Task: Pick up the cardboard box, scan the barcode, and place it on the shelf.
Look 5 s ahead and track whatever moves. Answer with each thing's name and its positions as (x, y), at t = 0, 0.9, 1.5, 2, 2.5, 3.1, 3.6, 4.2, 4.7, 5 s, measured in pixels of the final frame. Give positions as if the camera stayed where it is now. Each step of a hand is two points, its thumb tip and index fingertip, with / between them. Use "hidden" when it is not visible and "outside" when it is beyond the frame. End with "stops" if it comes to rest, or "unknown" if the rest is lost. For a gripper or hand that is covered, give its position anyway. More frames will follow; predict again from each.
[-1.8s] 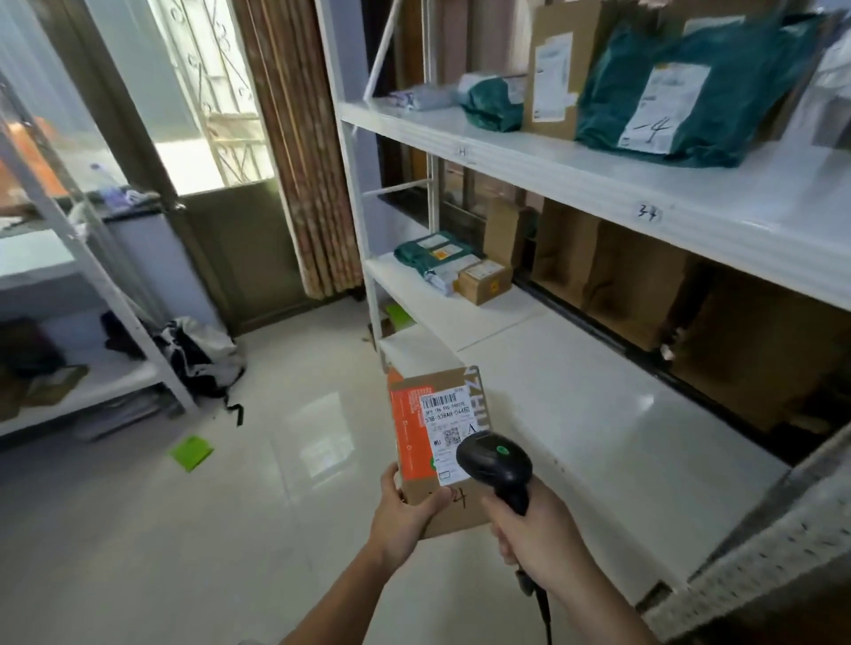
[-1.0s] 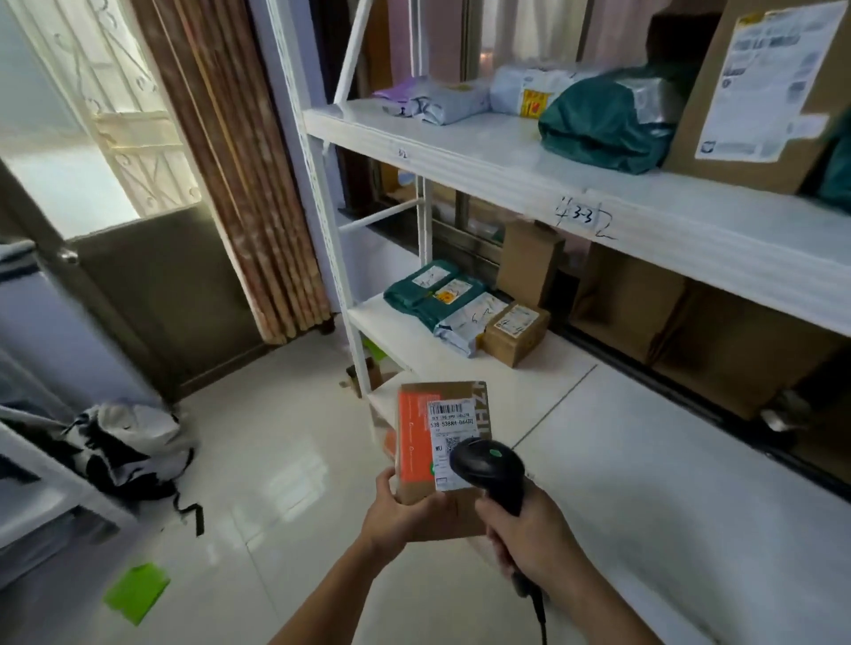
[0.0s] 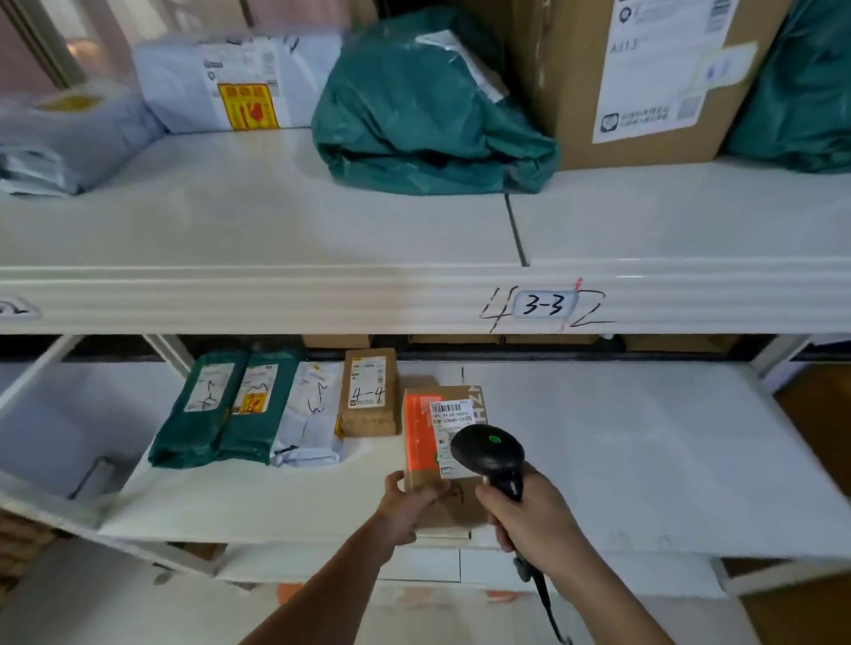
black handheld barcode scanner: (491, 455) (473, 439) (515, 434) (763, 483) outside outside outside outside outside outside
cardboard box with orange stripe: (445, 455) (431, 440) (425, 399) (422, 385) stops
left hand: (450, 480)/(409, 473) (440, 512)/(450, 469) (426, 422)/(444, 392) (649, 446)/(668, 403) outside outside outside outside outside outside
right hand: (484, 489)/(488, 493) (461, 468)/(466, 470) (502, 464)/(505, 464) (734, 515)/(740, 501) outside outside outside outside outside outside

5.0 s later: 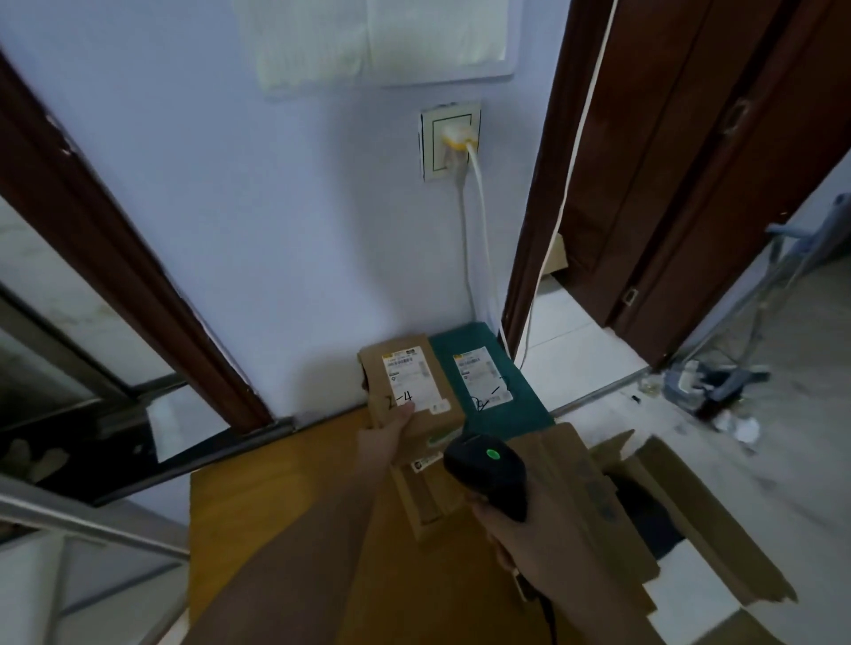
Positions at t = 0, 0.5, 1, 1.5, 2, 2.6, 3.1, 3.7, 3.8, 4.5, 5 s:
black handheld barcode scanner: (488, 469) (461, 445) (425, 454) (390, 513) outside outside hidden hidden hidden hidden outside
small cardboard box marked 2-4: (411, 391) (398, 405) (390, 434) (356, 465) (197, 623) outside hidden hidden hidden hidden outside
left hand: (415, 402)/(389, 423) (404, 446)/(362, 426) (396, 488)/(347, 441) (361, 522)/(315, 467) outside outside unknown
right hand: (473, 507)/(479, 498) (445, 483)/(456, 496) (403, 492)/(413, 480) (371, 557)/(375, 562) outside outside unknown

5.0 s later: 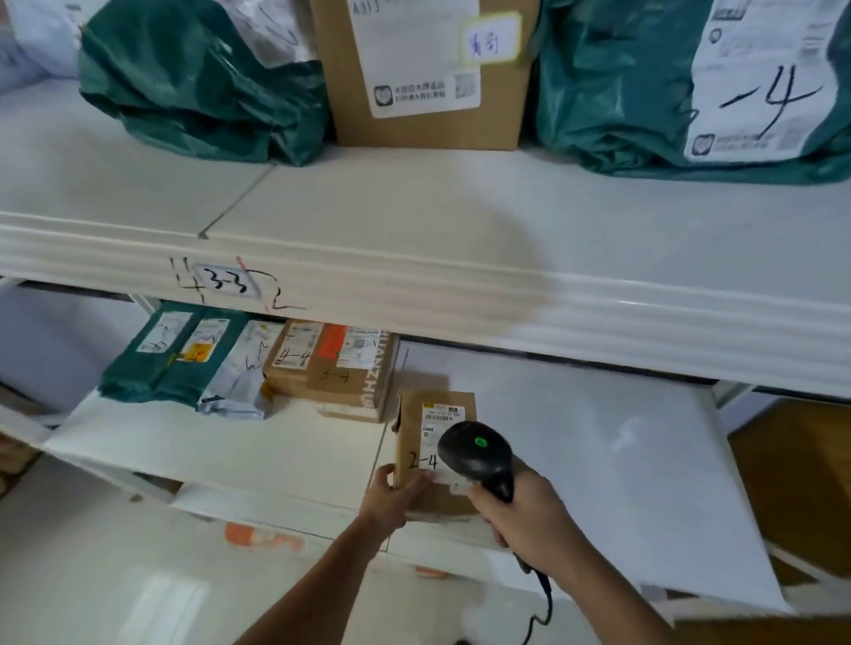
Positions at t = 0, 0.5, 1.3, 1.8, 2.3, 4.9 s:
black handheld barcode scanner: (477, 455) (456, 461) (461, 468) (506, 475) (789, 599) outside
small cardboard box marked 2-4: (436, 450) (415, 440) (420, 398) (422, 376) stops
left hand: (432, 471)/(401, 467) (398, 455)/(387, 465) (407, 472)/(411, 435) (434, 437)/(433, 417) (693, 520)/(707, 462) outside
right hand: (470, 488)/(473, 480) (447, 493)/(450, 488) (447, 499)/(452, 498) (487, 505)/(493, 508) (734, 626)/(742, 620) outside

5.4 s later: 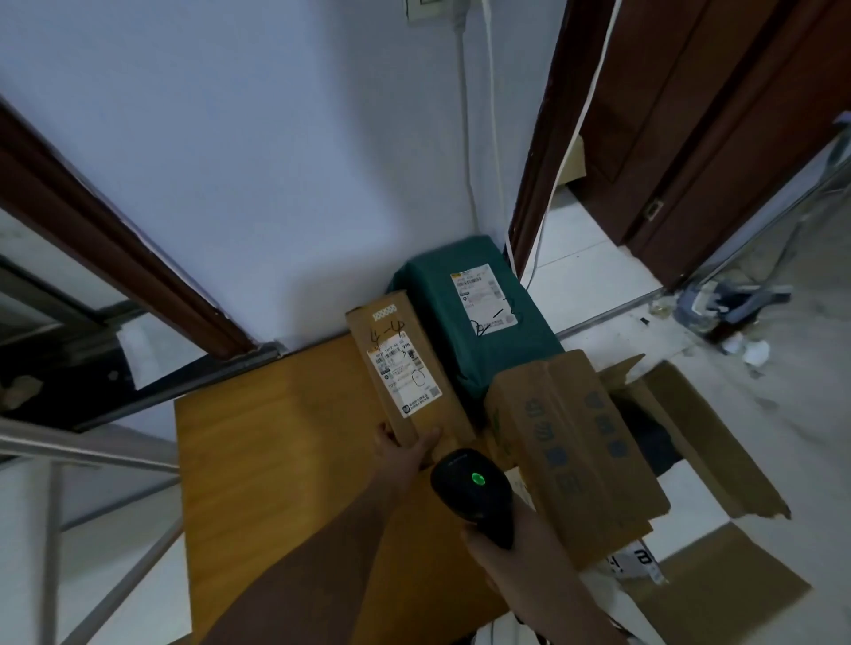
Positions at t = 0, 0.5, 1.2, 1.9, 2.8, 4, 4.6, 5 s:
black handheld barcode scanner: (475, 491) (470, 481) (394, 525) (347, 597) outside outside outside outside
long cardboard box marked 4-4: (408, 375) (399, 404) (335, 499) outside outside outside outside hidden
left hand: (442, 427)/(388, 423) (448, 478)/(389, 442) (413, 547)/(350, 494) (364, 630)/(308, 545) outside outside outside outside
right hand: (461, 534)/(460, 495) (457, 521)/(465, 509) (378, 568)/(384, 572) outside outside outside outside unknown

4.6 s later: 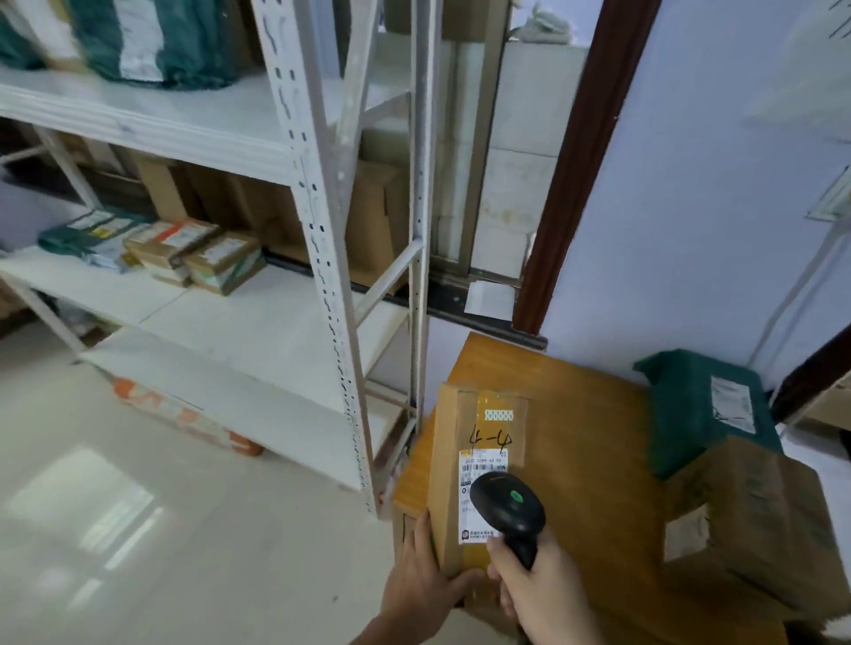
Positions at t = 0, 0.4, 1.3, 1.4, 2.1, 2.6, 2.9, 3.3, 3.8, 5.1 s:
black handheld barcode scanner: (509, 509) (355, 443) (68, 321) (68, 306) (95, 266) (156, 270) (168, 267) (177, 268) (175, 269) (313, 444)
long cardboard box marked 4-4: (479, 485) (304, 478) (82, 325) (80, 311) (149, 285) (199, 293) (210, 295) (226, 286) (228, 269) hidden
left hand: (488, 555)/(416, 499) (319, 563)/(281, 516) (83, 366)/(76, 367) (77, 349)/(72, 352) (119, 308)/(134, 315) (181, 307)/(180, 315) (191, 307)/(185, 321) (207, 296)/(204, 310) (202, 279)/(196, 294) (412, 465)/(469, 443)

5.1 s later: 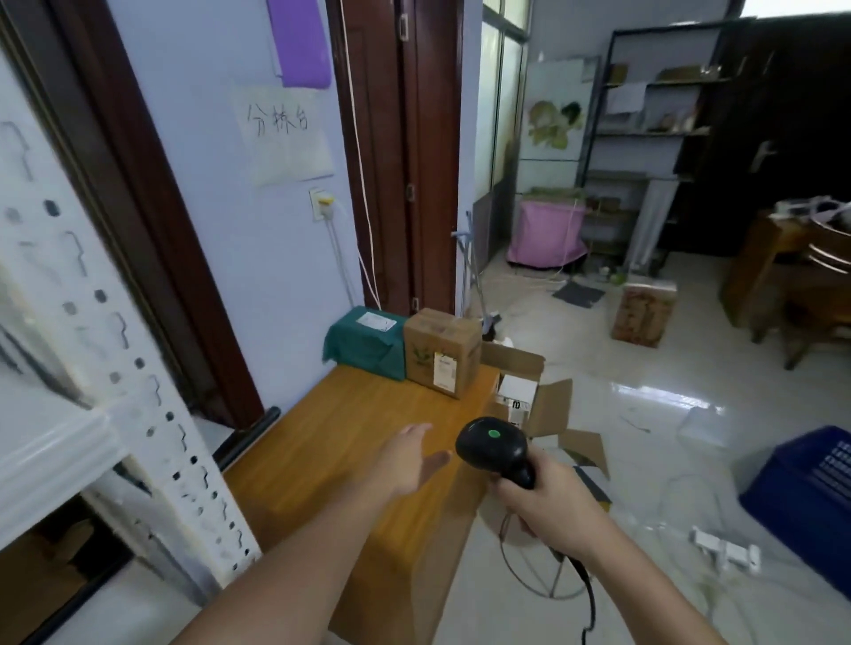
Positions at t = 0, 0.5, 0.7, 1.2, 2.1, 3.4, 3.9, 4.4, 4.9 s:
black handheld barcode scanner: (495, 448) (486, 361) (494, 336) (489, 305) (496, 295) (484, 331) (483, 333) (486, 332) (474, 339)
large cardboard box with green logo: (443, 351) (443, 351) (443, 351) (443, 342) (448, 367) (437, 380) (436, 381) (445, 407) (441, 410)
left hand: (452, 455)/(430, 421) (457, 379)/(440, 364) (460, 365)/(448, 350) (456, 339)/(448, 315) (451, 350)/(440, 319) (436, 356)/(402, 344) (433, 357)/(405, 352) (433, 382)/(414, 381) (432, 378)/(416, 419)
right hand: (493, 479)/(493, 467) (481, 379)/(482, 373) (492, 354)/(493, 346) (490, 317)/(489, 313) (498, 305)/(498, 303) (493, 344)/(496, 345) (492, 346)/(496, 347) (493, 345)/(495, 345) (481, 350)/(483, 349)

